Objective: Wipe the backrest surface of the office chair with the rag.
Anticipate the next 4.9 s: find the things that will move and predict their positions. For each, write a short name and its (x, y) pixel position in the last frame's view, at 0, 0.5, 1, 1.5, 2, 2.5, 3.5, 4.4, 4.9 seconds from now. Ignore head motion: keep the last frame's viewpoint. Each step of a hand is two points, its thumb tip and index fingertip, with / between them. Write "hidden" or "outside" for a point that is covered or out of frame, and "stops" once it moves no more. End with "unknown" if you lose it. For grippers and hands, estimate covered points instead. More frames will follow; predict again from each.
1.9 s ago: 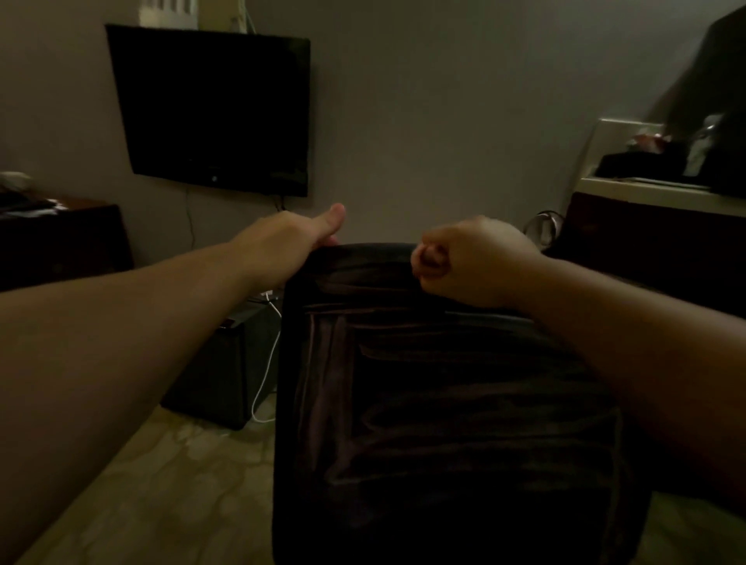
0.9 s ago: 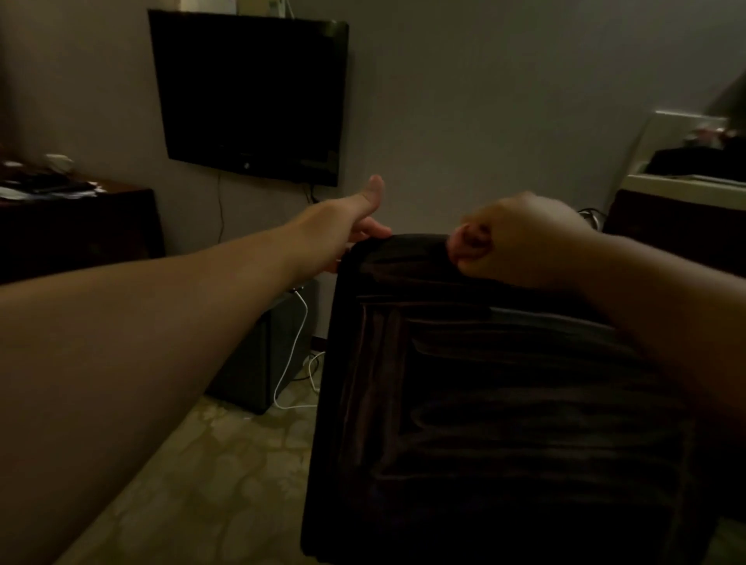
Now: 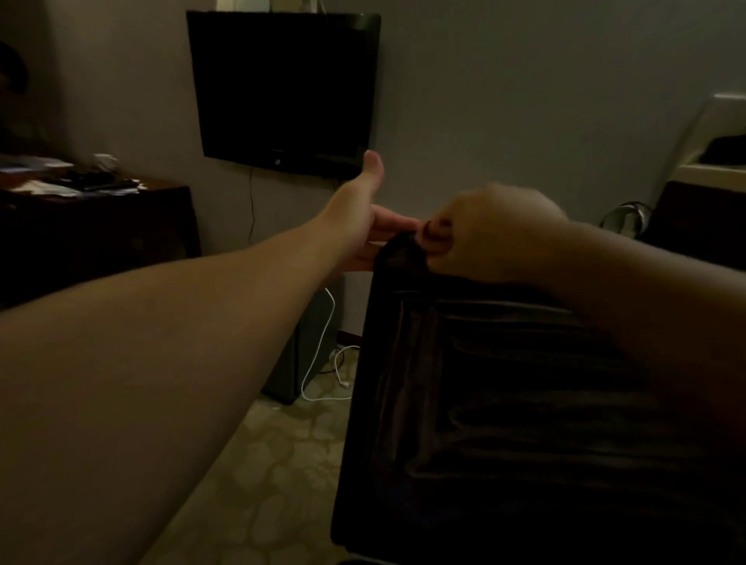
pink rag: (435, 235) (362, 249) (415, 240) outside outside outside (687, 270) (567, 273) (577, 259)
left hand: (377, 155)/(418, 237) (342, 159)/(387, 244) (384, 158)/(415, 228) (637, 247)/(585, 238) (670, 273)/(592, 247) (669, 267)/(594, 243) (513, 216)/(469, 235) (413, 203)/(436, 233) (413, 196)/(433, 233)
right hand: (422, 254)/(444, 244) (365, 260)/(396, 257) (419, 250)/(444, 248) outside outside (740, 324)/outside (664, 271)/(691, 276) (552, 280)/(577, 274) (555, 265)/(584, 260)

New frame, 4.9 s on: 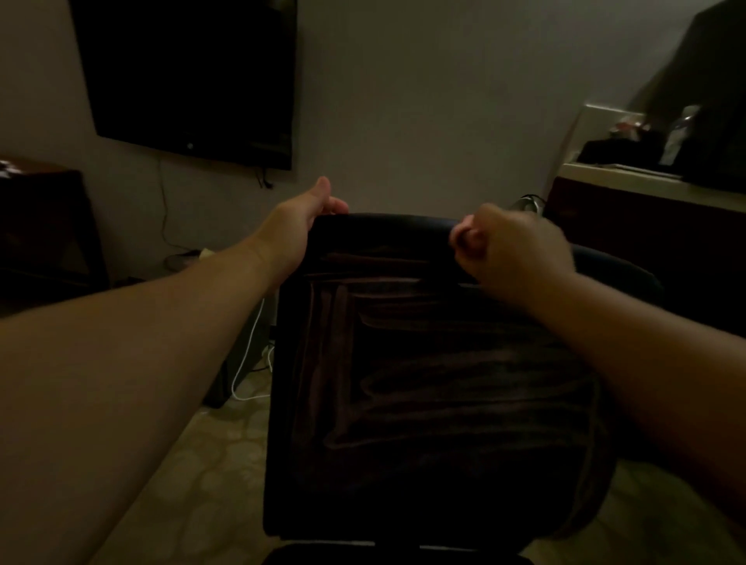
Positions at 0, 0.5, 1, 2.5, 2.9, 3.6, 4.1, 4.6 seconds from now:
pink rag: (469, 240) (427, 240) (444, 248) (434, 246) (681, 261) (619, 319) (633, 323) (650, 324)
left hand: (321, 182)/(346, 219) (314, 177)/(343, 217) (318, 181)/(348, 223) (315, 176)/(349, 218) (493, 272)/(484, 218) (553, 280)/(530, 227) (568, 279)/(534, 229) (570, 278)/(535, 230)
right hand: (451, 245)/(474, 240) (415, 245)/(435, 237) (438, 249)/(462, 241) (421, 253)/(443, 244) (651, 269)/(673, 248) (626, 328)/(626, 305) (630, 324)/(627, 319) (647, 324)/(617, 318)

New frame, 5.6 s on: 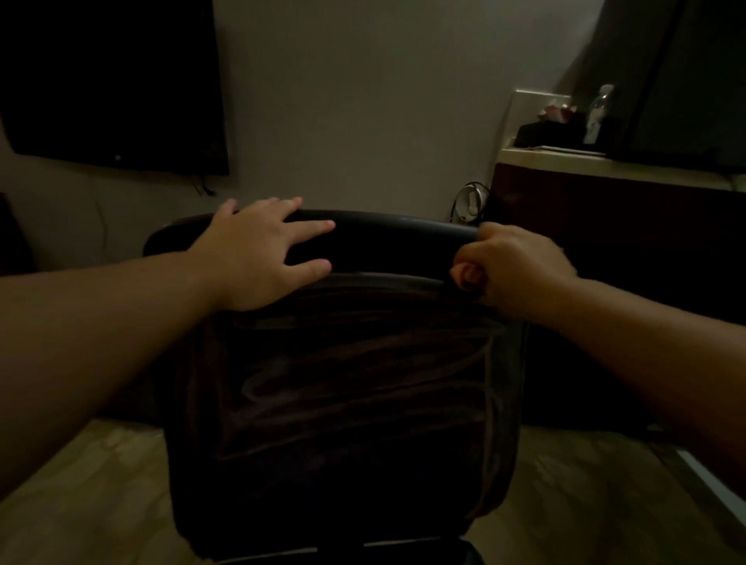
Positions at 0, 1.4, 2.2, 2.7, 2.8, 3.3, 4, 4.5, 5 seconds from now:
pink rag: (469, 276) (401, 266) (376, 267) (319, 266) (323, 268) (297, 267) (193, 282) (167, 288) (226, 274)
left hand: (332, 262)/(333, 217) (239, 245)/(265, 242) (211, 241)/(234, 217) (171, 207)/(213, 219) (185, 206)/(221, 221) (171, 202)/(216, 221) (154, 205)/(200, 238) (136, 187)/(196, 243) (166, 200)/(213, 219)
right hand: (463, 276)/(448, 265) (392, 262)/(376, 256) (370, 265)/(348, 257) (308, 260)/(301, 264) (315, 264)/(309, 266) (292, 260)/(273, 257) (193, 265)/(184, 275) (166, 260)/(163, 267) (223, 263)/(213, 257)

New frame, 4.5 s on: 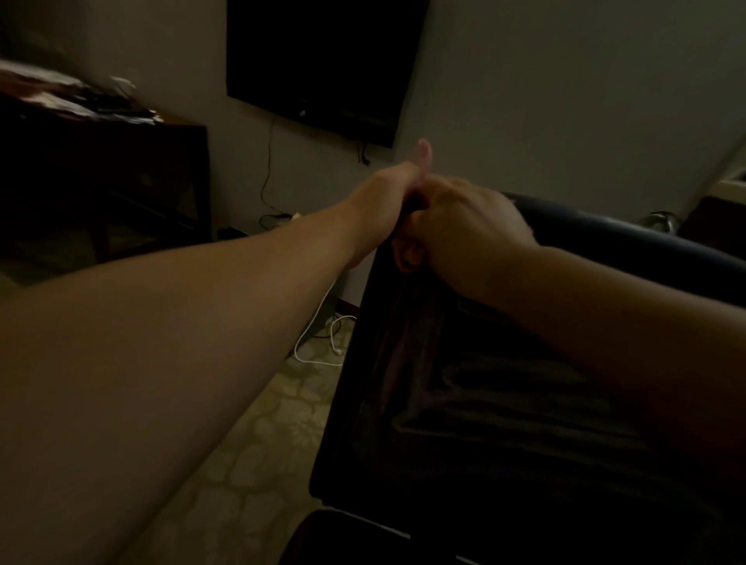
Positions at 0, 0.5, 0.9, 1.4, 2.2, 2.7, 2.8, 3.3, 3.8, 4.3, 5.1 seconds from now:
pink rag: (408, 252) (465, 253) (538, 261) outside outside (710, 357) (710, 419) (686, 306) (616, 318) (588, 360) (541, 261)
left hand: (429, 146)/(438, 214) (444, 164)/(460, 193) (501, 213)/(471, 186) (630, 305)/(614, 247) (624, 307)/(603, 248) (611, 308)/(601, 254) (609, 308)/(603, 256) (601, 309)/(603, 253) (526, 240)/(520, 191) (520, 218)/(517, 197) (511, 209)/(512, 197)
right hand: (420, 224)/(409, 229) (468, 242)/(456, 232) (540, 249)/(528, 239) outside outside (716, 363)/(721, 349) (717, 410)/(701, 380) (699, 308)/(702, 299) (618, 324)/(620, 302) (591, 344)/(578, 328) (544, 253)/(553, 249)

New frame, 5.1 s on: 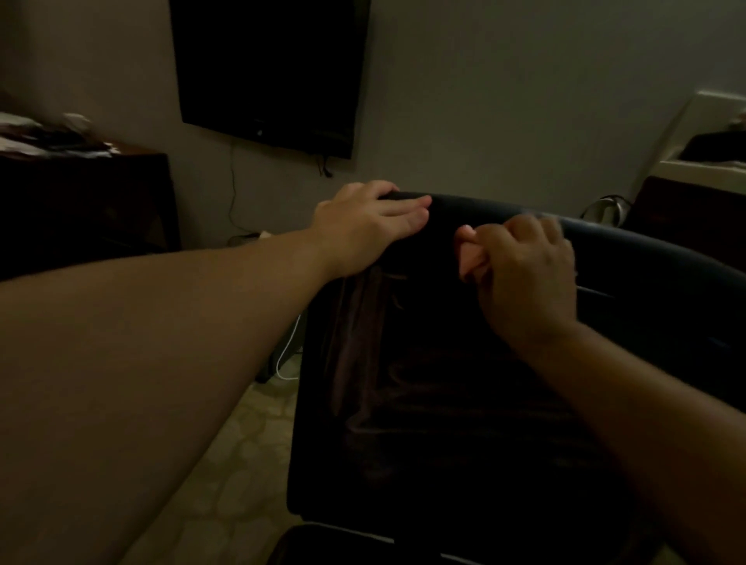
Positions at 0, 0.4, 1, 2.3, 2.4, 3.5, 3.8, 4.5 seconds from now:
pink rag: (471, 255) (437, 272) (406, 335) (535, 318) (610, 324) (666, 394) (634, 395) (578, 390)
left hand: (428, 210)/(434, 198) (419, 198)/(428, 201) (408, 186)/(412, 200) (468, 250)/(442, 192) (495, 273)/(477, 198) (604, 368)/(592, 288) (594, 360)/(594, 290) (470, 358)/(473, 283)
right hand: (472, 248)/(481, 243) (440, 252)/(448, 257) (398, 316)/(403, 305) (530, 304)/(528, 291) (609, 315)/(609, 299) (666, 379)/(668, 364) (629, 386)/(633, 370) (581, 381)/(574, 361)

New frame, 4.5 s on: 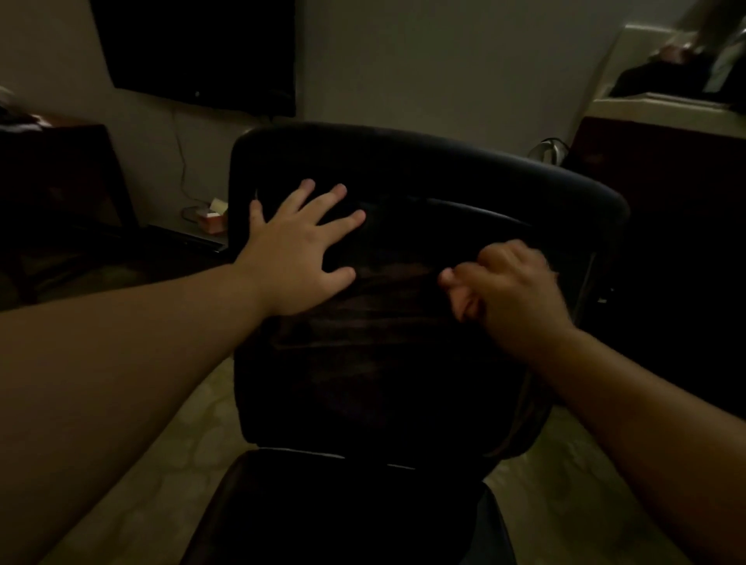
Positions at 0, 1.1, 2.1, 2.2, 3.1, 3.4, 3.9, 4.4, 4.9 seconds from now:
pink rag: (462, 297) (426, 252) (356, 259) (328, 252) (277, 306) (253, 297) (471, 289) (561, 314) (519, 302)
left hand: (355, 272)/(361, 208) (292, 276)/(267, 202) (247, 328)/(249, 289) (247, 330)/(247, 289) (239, 337)/(255, 309) (242, 345)/(246, 312) (298, 356)/(275, 292) (424, 324)/(435, 258) (435, 324)/(429, 263)
right hand: (464, 288)/(458, 273) (425, 249)/(425, 229) (351, 250)/(353, 233) (327, 247)/(330, 229) (271, 301)/(262, 285) (249, 297)/(243, 278) (467, 281)/(478, 260) (561, 311)/(573, 293) (520, 294)/(526, 279)

